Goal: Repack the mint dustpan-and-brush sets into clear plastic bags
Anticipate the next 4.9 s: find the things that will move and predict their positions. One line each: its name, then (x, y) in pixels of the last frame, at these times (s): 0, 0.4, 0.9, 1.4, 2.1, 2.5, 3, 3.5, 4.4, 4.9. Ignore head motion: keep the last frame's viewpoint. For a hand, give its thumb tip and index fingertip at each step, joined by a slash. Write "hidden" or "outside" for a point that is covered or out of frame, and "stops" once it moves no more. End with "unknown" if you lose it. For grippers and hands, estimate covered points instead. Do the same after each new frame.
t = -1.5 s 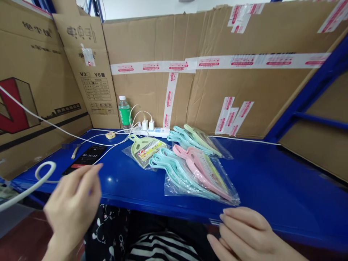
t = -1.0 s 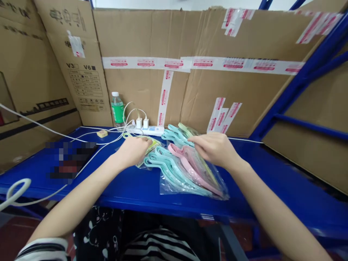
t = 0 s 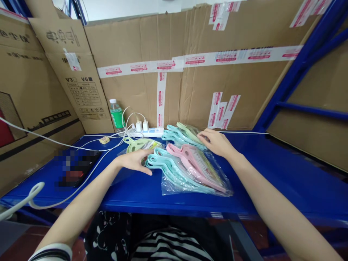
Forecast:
large stack of bagged mint dustpan sets: (182, 178) (182, 178) (181, 176) (180, 174) (177, 170) (180, 169) (182, 170) (184, 174) (189, 177) (226, 179)
pink dustpan-and-brush set: (196, 164) (195, 164) (196, 161) (195, 160) (194, 158) (194, 156) (196, 158) (198, 160) (203, 161) (234, 154)
clear plastic bag: (204, 170) (204, 169) (204, 165) (201, 162) (199, 157) (201, 153) (203, 156) (205, 160) (212, 161) (248, 155)
yellow-green paper label: (211, 169) (212, 169) (211, 165) (208, 162) (205, 158) (207, 153) (210, 156) (212, 161) (218, 163) (252, 161)
left hand: (153, 175)/(160, 159) (155, 171)/(161, 160) (155, 167)/(158, 163) (154, 166)/(159, 163) (152, 166)/(161, 158) (151, 165)/(162, 157) (154, 164)/(160, 160) (158, 165)/(162, 159) (162, 168)/(166, 161) (194, 174)/(196, 170)
right hand: (198, 136)/(196, 140) (201, 135)/(196, 139) (204, 134)/(198, 136) (203, 134)/(198, 137) (202, 130)/(198, 133) (208, 131)/(198, 129) (212, 132)/(199, 131) (212, 126)/(201, 128) (203, 138)/(197, 131) (227, 199)/(219, 155)

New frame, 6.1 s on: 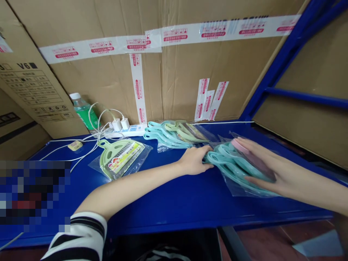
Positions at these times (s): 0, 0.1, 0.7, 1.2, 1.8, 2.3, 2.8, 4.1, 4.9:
large stack of bagged mint dustpan sets: (239, 168) (247, 168) (238, 170) stops
stack of bagged mint and green dustpan sets: (176, 135) (176, 135) (178, 134) (188, 131) (187, 136) stops
light green dustpan: (118, 157) (118, 157) (118, 157) (118, 157) (118, 157) (128, 166) (132, 170) (114, 154) (124, 145)
light green brush with gray bristles: (116, 155) (116, 155) (116, 155) (116, 155) (116, 155) (124, 161) (129, 164) (114, 150) (124, 143)
clear plastic bag: (122, 161) (122, 161) (122, 161) (122, 161) (122, 161) (131, 172) (137, 180) (114, 160) (128, 149)
yellow-green paper label: (125, 157) (125, 157) (125, 157) (125, 157) (125, 157) (131, 165) (137, 173) (136, 154) (142, 164)
pink dustpan-and-brush set: (246, 149) (245, 146) (248, 151) (251, 155) stops
clear plastic bag: (258, 152) (267, 150) (260, 153) (254, 155) stops
yellow-green paper label: (274, 152) (276, 151) (278, 155) (279, 160) stops
left hand: (212, 167)/(214, 155) (216, 166)/(218, 154) (143, 135)/(147, 121) (158, 140)/(163, 129) (122, 138)/(125, 136) (108, 148)/(109, 153) (118, 143)/(112, 147) (83, 132)/(82, 136) (91, 132)/(91, 136)
right hand: (241, 172)/(229, 141) (241, 170)/(229, 141) (211, 152)/(207, 122) (182, 153)/(181, 136) (178, 158)/(169, 149) (151, 166)/(146, 152) (143, 162)/(143, 156) (136, 150)/(135, 153) (145, 143)/(149, 137)

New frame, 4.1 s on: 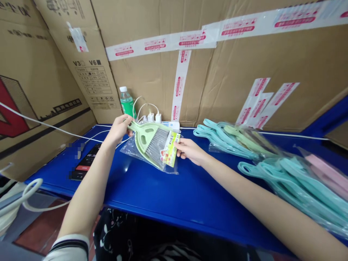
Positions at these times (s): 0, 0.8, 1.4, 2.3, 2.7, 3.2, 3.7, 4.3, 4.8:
large stack of bagged mint dustpan sets: (291, 188) (291, 188) (291, 188) (291, 188) (291, 188) (291, 188) (344, 201) (345, 205) (325, 202)
stack of bagged mint and green dustpan sets: (234, 140) (234, 140) (234, 140) (234, 140) (234, 140) (252, 137) (259, 136) (259, 138) (259, 140)
light green dustpan: (152, 144) (163, 137) (177, 142) (166, 167) stops
light green brush with gray bristles: (152, 140) (163, 135) (177, 140) (166, 167) stops
clear plastic bag: (151, 149) (166, 141) (176, 146) (122, 148) (129, 146) stops
yellow-green paper label: (171, 148) (175, 158) (172, 151) (167, 141) (169, 141) (172, 141) (175, 141) stops
pink dustpan-and-brush set: (328, 173) (328, 173) (328, 173) (328, 173) (328, 173) (328, 173) outside outside outside
clear plastic bag: (334, 169) (334, 169) (334, 169) (334, 169) (334, 169) (334, 169) outside outside outside
left hand: (131, 119)/(132, 122) (137, 120)/(138, 123) (160, 142)/(155, 126) (130, 122)/(129, 117) (182, 139)/(185, 127) (208, 138)/(202, 136) (212, 136)/(209, 132) (219, 138)/(213, 134) (172, 142)/(163, 142)
right hand: (172, 144)/(171, 147) (185, 138)/(188, 134) (187, 141)/(189, 142) (179, 160)/(177, 156) (226, 140)/(218, 138) (222, 164)/(214, 158) (265, 161)/(253, 158) (273, 181)/(246, 176) (221, 179)/(208, 165)

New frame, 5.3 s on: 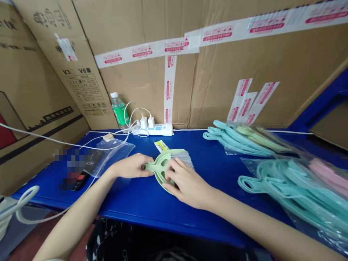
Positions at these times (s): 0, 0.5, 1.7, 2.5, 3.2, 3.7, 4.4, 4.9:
light green dustpan: (166, 167) (172, 161) (189, 133) stops
light green brush with gray bristles: (170, 163) (183, 172) (192, 162) (199, 161) (218, 163) (203, 173) stops
yellow-green paper label: (162, 146) (162, 146) (162, 146) (157, 146) (146, 141) stops
pink dustpan-and-brush set: (332, 176) (332, 176) (332, 176) (332, 176) (332, 176) outside (192, 133) (186, 145)
clear plastic bag: (337, 173) (337, 173) (337, 173) (337, 173) (337, 173) hidden (197, 142) (189, 155)
yellow-green paper label: hidden hidden hidden hidden outside outside (216, 124) (208, 143)
left hand: (153, 173)/(151, 173) (153, 164)/(155, 163) (176, 128)/(180, 128) (158, 148)/(156, 140) (299, 141)/(285, 136) (331, 169)/(330, 169) (169, 141)/(179, 134) (160, 151)/(172, 145)
right hand: (162, 184)/(167, 185) (180, 174)/(184, 179) (185, 175)/(187, 171) (190, 171)/(190, 168) (189, 172)/(185, 162) (188, 166)/(178, 158) (221, 153)/(204, 152) (209, 144)/(204, 136)

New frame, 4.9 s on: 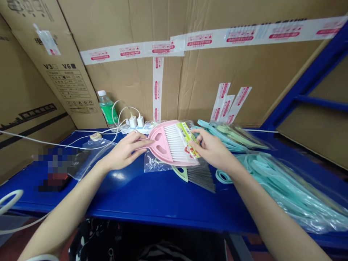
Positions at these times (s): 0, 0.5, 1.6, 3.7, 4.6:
pink dustpan-and-brush set: (169, 143) (152, 137) (143, 131) (164, 152) (179, 147)
clear plastic bag: (167, 150) (153, 143) (142, 137) (93, 158) (97, 154)
yellow-green paper label: (189, 140) (195, 138) hidden (139, 140) hidden
left hand: (146, 149)/(157, 143) (132, 140)/(140, 135) (124, 135)/(133, 131) (68, 157)/(78, 154) (160, 152)/(162, 144)
right hand: (191, 141)/(187, 134) (203, 142)/(193, 137) (169, 135)/(166, 132) (178, 151)/(177, 147) (168, 167)/(173, 165)

